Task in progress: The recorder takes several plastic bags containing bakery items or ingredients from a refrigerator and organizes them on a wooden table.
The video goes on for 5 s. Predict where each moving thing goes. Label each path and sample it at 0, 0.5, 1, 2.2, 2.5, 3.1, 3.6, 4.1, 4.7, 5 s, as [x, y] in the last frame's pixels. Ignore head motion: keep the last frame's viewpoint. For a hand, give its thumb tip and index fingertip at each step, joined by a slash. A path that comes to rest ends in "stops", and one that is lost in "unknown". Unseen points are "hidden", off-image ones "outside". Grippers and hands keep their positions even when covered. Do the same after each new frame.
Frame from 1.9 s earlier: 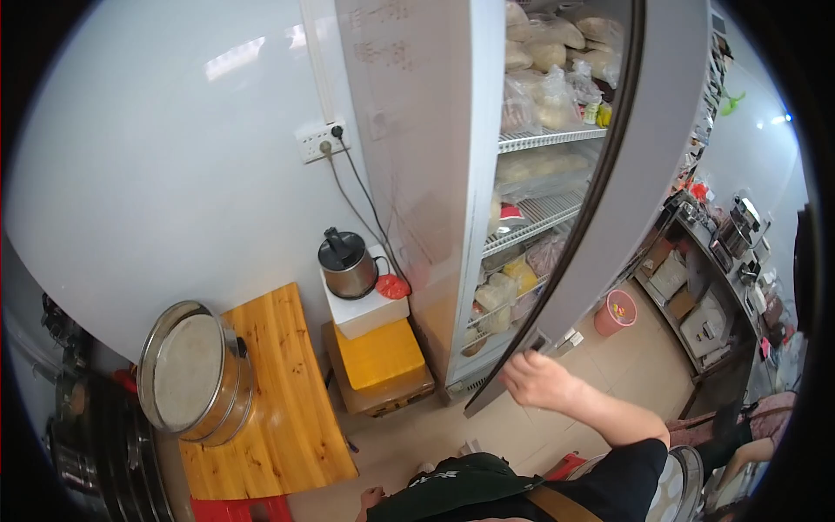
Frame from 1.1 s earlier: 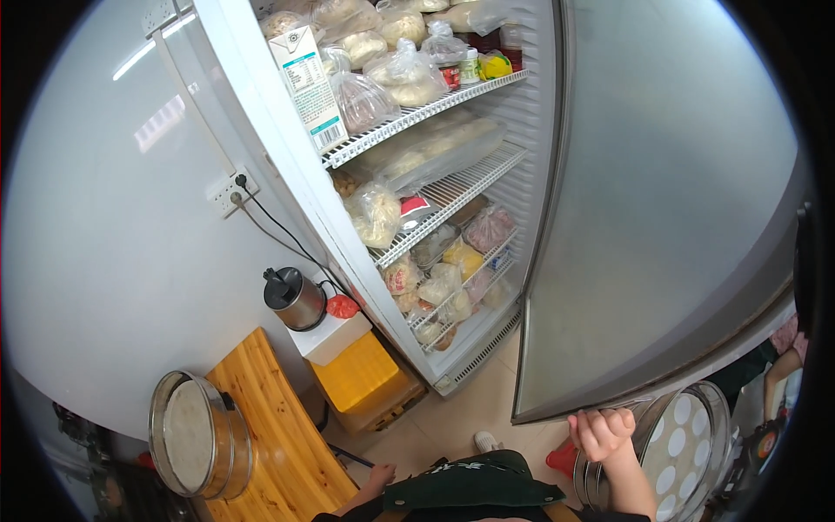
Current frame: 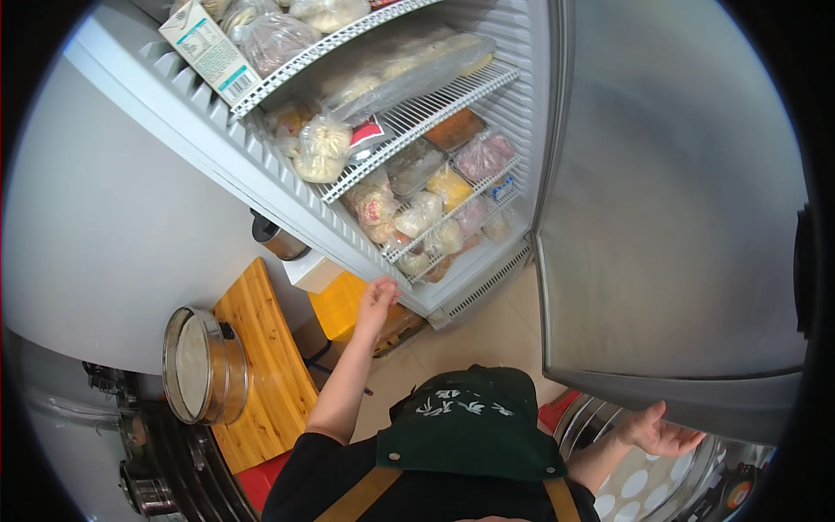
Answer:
refrigerator door: [672, 228] [664, 258] [658, 246] [618, 240] [616, 240] [603, 259] stops
small bag of dark purple buns: hidden hidden hidden hidden hidden [442, 274] [514, 321] [514, 327] stops
left hand: [392, 285]/[391, 277] [361, 278]/[347, 269] [397, 295]/[398, 292] [415, 249]/[402, 248] [414, 247]/[397, 244] [444, 286]/[430, 279] [502, 341]/[497, 318] [494, 321]/[500, 313] [499, 309]/[502, 319] [493, 309]/[498, 320]
right hand: [673, 403]/[703, 431] [674, 403]/[707, 417] [680, 406]/[715, 419] [664, 379]/[683, 374] [624, 333]/[628, 319] [604, 325]/[609, 313] [511, 338]/[506, 314] [524, 317]/[525, 315] stops

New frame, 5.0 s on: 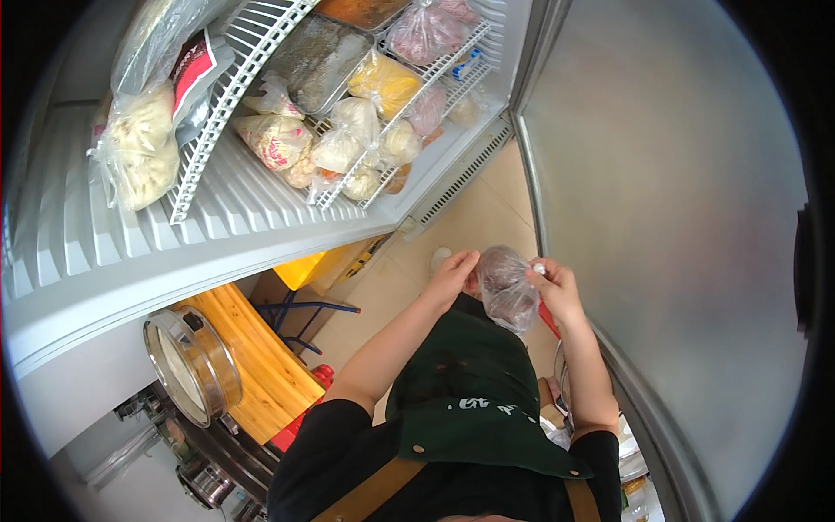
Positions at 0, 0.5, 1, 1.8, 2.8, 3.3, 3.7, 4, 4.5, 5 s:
small bag of dark purple buns: [508, 288] [534, 266] [539, 264] [529, 270] [543, 268] [565, 265] [526, 283] [488, 290] [470, 316] [359, 375]
bag of white buns: [399, 144] [399, 144] [400, 144] [397, 156] [327, 367] [260, 365] stops
left hand: [476, 253]/[484, 264] [372, 180]/[350, 179] [375, 126]/[357, 126] [360, 166]/[362, 156] [307, 391]/[302, 375] [245, 376]/[245, 371] [368, 338]/[365, 329] [505, 353]/[502, 324] [486, 336]/[476, 332] [356, 382]/[355, 384]
right hand: [527, 270]/[526, 269] [542, 266]/[543, 267] [545, 269]/[548, 265] [533, 275]/[537, 269] [546, 263]/[546, 259] [573, 259]/[573, 255] [539, 280]/[538, 272] [509, 308]/[507, 300] [502, 350]/[487, 326] [517, 305]/[514, 286]

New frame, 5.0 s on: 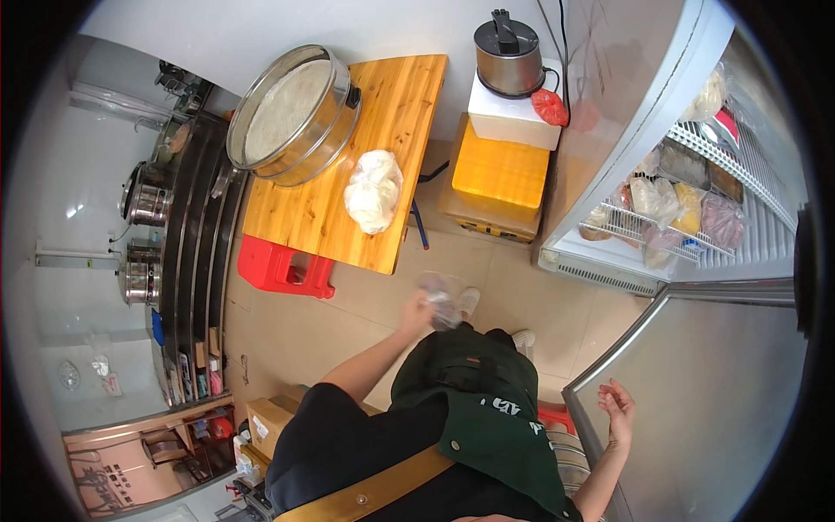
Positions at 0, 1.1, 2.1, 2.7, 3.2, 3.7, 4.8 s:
refrigerator door: [689, 391] [689, 391] [689, 391] [689, 391] [730, 413] [699, 383] [736, 455]
small bag of dark purple buns: [441, 303] [338, 221] stops
bag of pink buns: [661, 240] [661, 240] [659, 239] [640, 261] [565, 294] [362, 276] [301, 198]
left hand: [433, 304]/[432, 305] [550, 292]/[548, 292] [661, 214]/[665, 227] [622, 252]/[617, 253] [532, 301]/[532, 288] [349, 305]/[355, 295] [319, 291]/[319, 274]
right hand: [608, 393]/[612, 381] [620, 397]/[630, 386] [625, 401]/[631, 398] [621, 405]/[631, 398] [604, 412]/[618, 400] [587, 434]/[600, 429] [589, 447]/[597, 444]

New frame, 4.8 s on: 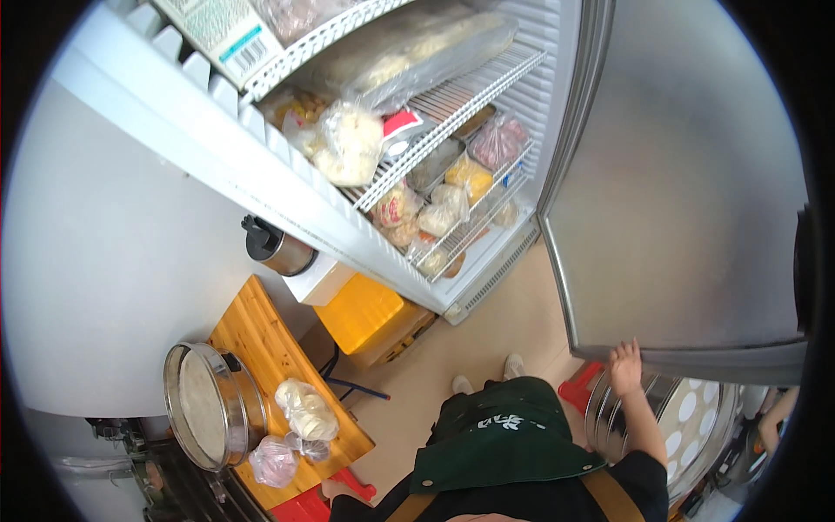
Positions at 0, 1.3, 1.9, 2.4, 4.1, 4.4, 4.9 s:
refrigerator door: [678, 222] [663, 283] [640, 299] [630, 310] [600, 298] [600, 295] [607, 293]
bag of pale greenish buns: [432, 261] [432, 261] [432, 261] [432, 261] [425, 244] [413, 249] [430, 248]
left hand: [350, 497]/[338, 488] [462, 347]/[452, 343] [451, 271]/[421, 266] [419, 236]/[389, 248] [431, 244]/[399, 239] [420, 242]/[384, 245] [422, 247]/[400, 233]
right hand: [613, 362]/[615, 353] [615, 350]/[618, 335] [619, 349]/[621, 336] [622, 349]/[625, 338] [628, 331]/[631, 329] [627, 329]/[629, 328] [628, 336]/[630, 332]

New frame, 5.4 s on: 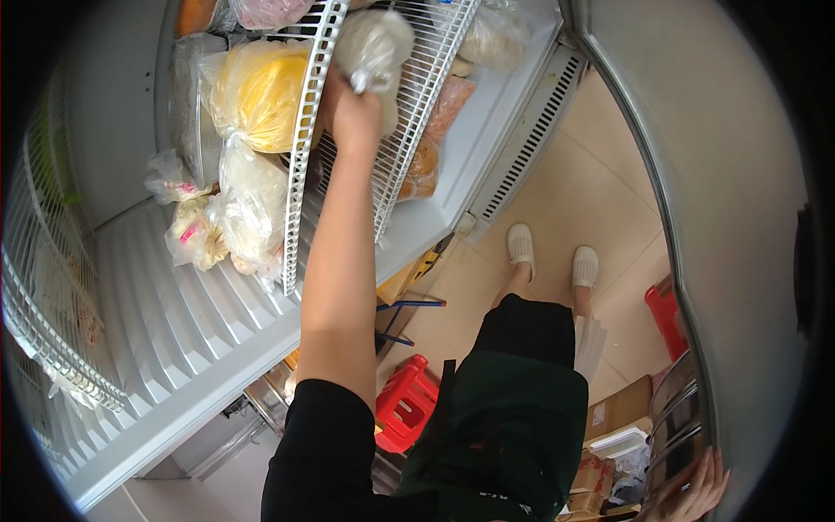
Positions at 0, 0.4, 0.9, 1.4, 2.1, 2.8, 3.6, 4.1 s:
refrigerator door: [724, 196] [705, 196] [701, 191] [717, 205] [746, 213] [780, 222] [768, 235] [776, 329]
bag of pale greenish buns: [373, 63] [387, 72] stops
bag of yellow buns: [315, 128] [315, 128] [307, 124] [329, 145] [357, 176] [413, 396] [255, 410] [283, 372]
left hand: [374, 85]/[329, 53] [314, 131]/[278, 143] [290, 110]/[274, 124] [304, 172]/[289, 176] [326, 183]/[308, 181] [400, 416]/[394, 411] [252, 418]/[251, 415] [274, 377]/[275, 377]
right hand: [703, 453]/[710, 447] [705, 442]/[710, 437] [704, 431]/[711, 424] [704, 441]/[713, 431] [701, 444]/[707, 432] [696, 433]/[700, 428] [694, 460]/[705, 451] [669, 488]/[679, 481]

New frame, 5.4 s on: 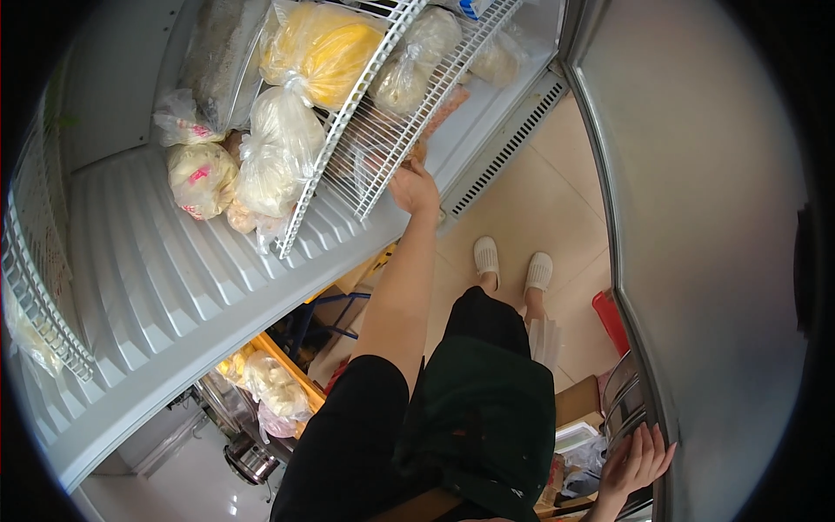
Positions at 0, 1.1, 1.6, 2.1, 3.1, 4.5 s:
refrigerator door: [705, 222] [676, 204] [662, 206] [588, 186] [588, 186] [688, 218]
bag of golden brown buns: [395, 150] [396, 160] [396, 162] [398, 166] [416, 181] [482, 302]
left hand: [417, 164]/[397, 164] [384, 161]/[380, 165] [386, 177]/[371, 182] [363, 183]/[380, 174] [391, 187]/[397, 180] [479, 321]/[475, 315]
right hand: [636, 439]/[642, 429] [644, 415]/[649, 403] [648, 406]/[650, 395] [473, 213]/[481, 189] [422, 156]/[426, 146] [551, 304]/[568, 284]

